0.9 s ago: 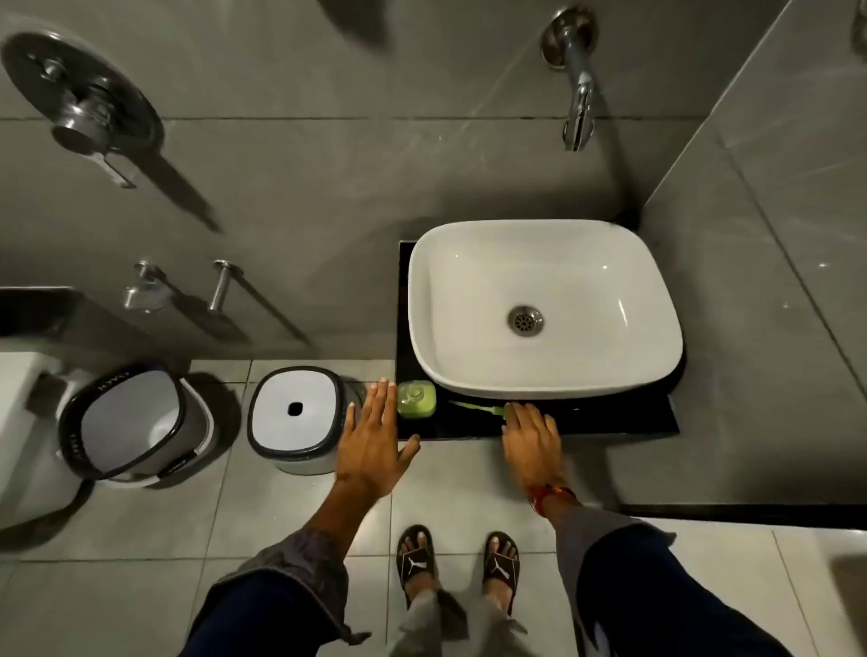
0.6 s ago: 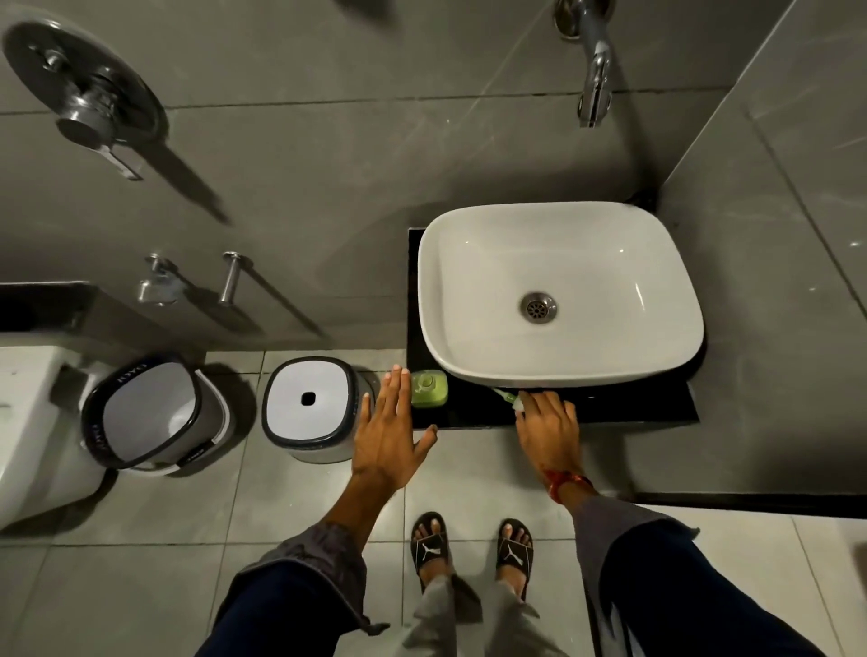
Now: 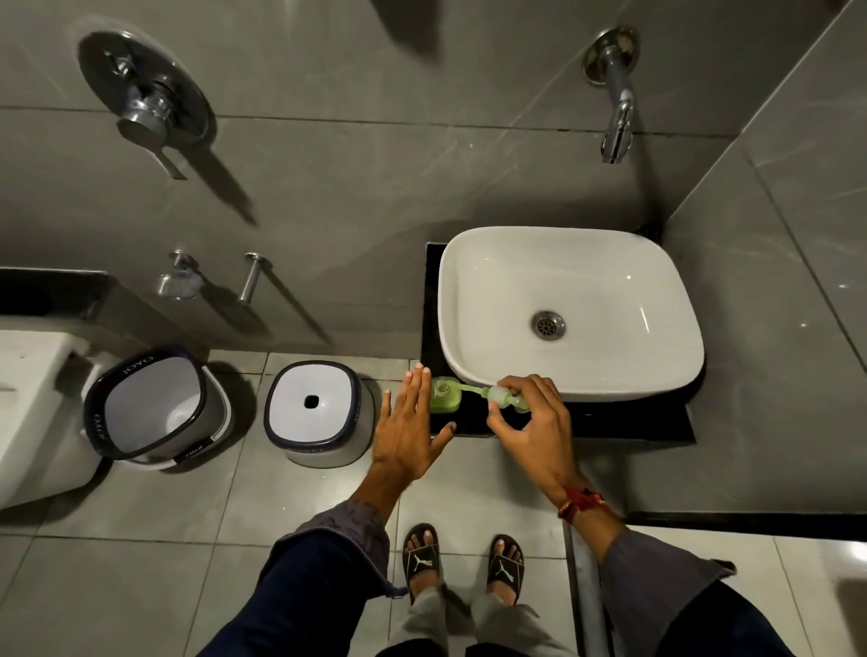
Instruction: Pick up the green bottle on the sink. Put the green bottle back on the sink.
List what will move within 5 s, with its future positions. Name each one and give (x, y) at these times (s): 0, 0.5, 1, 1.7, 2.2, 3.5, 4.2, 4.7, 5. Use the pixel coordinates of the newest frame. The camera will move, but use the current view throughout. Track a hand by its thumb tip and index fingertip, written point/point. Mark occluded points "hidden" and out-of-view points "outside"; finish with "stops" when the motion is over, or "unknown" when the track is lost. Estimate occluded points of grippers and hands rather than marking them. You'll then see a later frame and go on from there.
green pump cap with tube: (499, 396) (456, 381) (439, 384) (436, 386) (438, 385) (442, 385) (450, 384) stops
left hand: (455, 419)/(425, 370) (454, 419)/(424, 371) (451, 419)/(424, 372) (451, 419)/(423, 371) (453, 422)/(421, 373) (458, 438)/(427, 384) stops
right hand: (495, 405)/(502, 390) (452, 388)/(456, 372) (435, 386)/(444, 367) (444, 390)/(440, 374) (422, 385)/(445, 367) (444, 391)/(450, 377) (442, 387)/(453, 379) (443, 390)/(457, 375) (447, 395)/(456, 379)

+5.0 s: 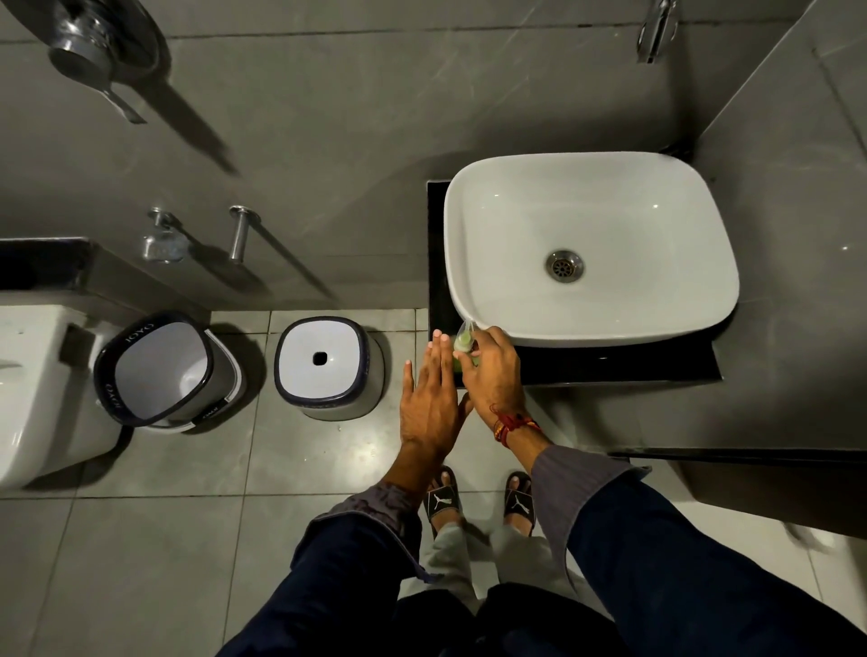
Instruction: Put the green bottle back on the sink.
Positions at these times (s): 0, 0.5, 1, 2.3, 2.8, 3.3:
green soap bottle: (458, 360) (458, 360) (458, 360) (458, 360) (458, 360) (445, 340)
green pump cap with tube: (465, 339) (466, 340) (466, 340) (468, 343) (466, 340) (444, 324)
left hand: (478, 393)/(442, 339) (476, 393)/(443, 340) (475, 392)/(442, 339) (472, 388)/(442, 340) (473, 385)/(445, 338) (433, 375)/(425, 319)
right hand: (461, 350)/(470, 332) (459, 352)/(469, 337) (459, 353)/(468, 340) (466, 362)/(479, 354) (469, 381)/(474, 338) (464, 374)/(455, 326)

